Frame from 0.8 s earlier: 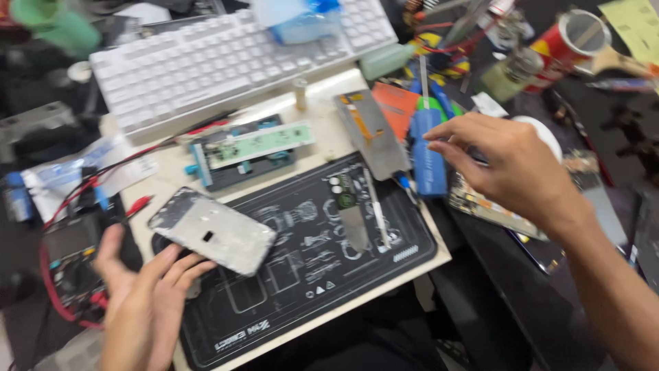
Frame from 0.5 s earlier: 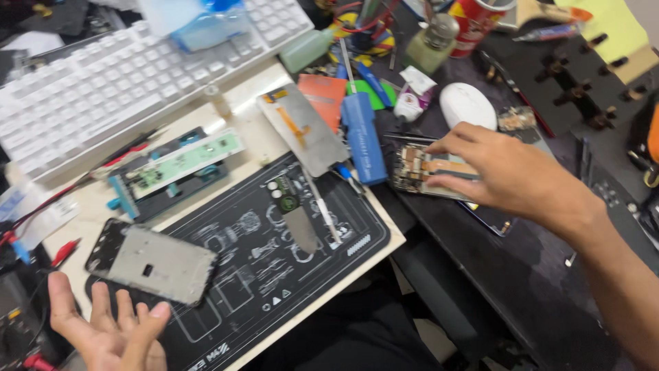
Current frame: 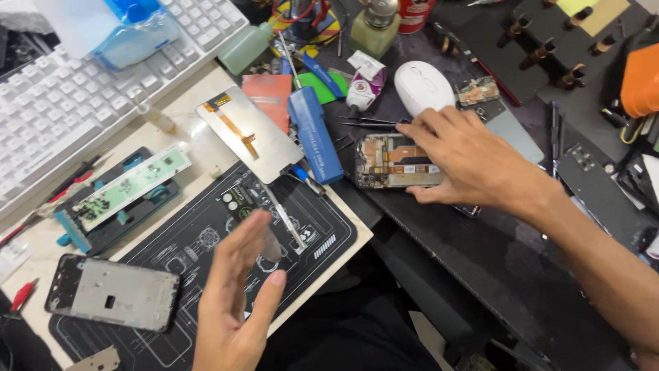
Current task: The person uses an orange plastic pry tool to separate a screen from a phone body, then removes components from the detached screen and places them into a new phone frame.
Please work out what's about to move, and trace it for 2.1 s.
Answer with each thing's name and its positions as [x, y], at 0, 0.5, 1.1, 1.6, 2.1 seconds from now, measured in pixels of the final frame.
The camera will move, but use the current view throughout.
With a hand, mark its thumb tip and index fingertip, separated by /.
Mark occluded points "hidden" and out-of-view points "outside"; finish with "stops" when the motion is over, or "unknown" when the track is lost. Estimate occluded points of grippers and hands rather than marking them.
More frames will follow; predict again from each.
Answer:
phone frame with orange flex cables: [407, 162] [381, 204] [305, 229] [284, 257] [269, 266]
small red and black phone component: hidden hidden [427, 144] [428, 152] [243, 208]
left hand: [284, 272]/[259, 213] [381, 217]/[381, 183] [305, 249]/[279, 197] [285, 236]/[294, 221] [259, 232]/[269, 214]
right hand: [413, 194]/[405, 127] [401, 230]/[339, 178] [436, 159]/[439, 150] [434, 162]/[438, 150] [266, 212]/[252, 200]

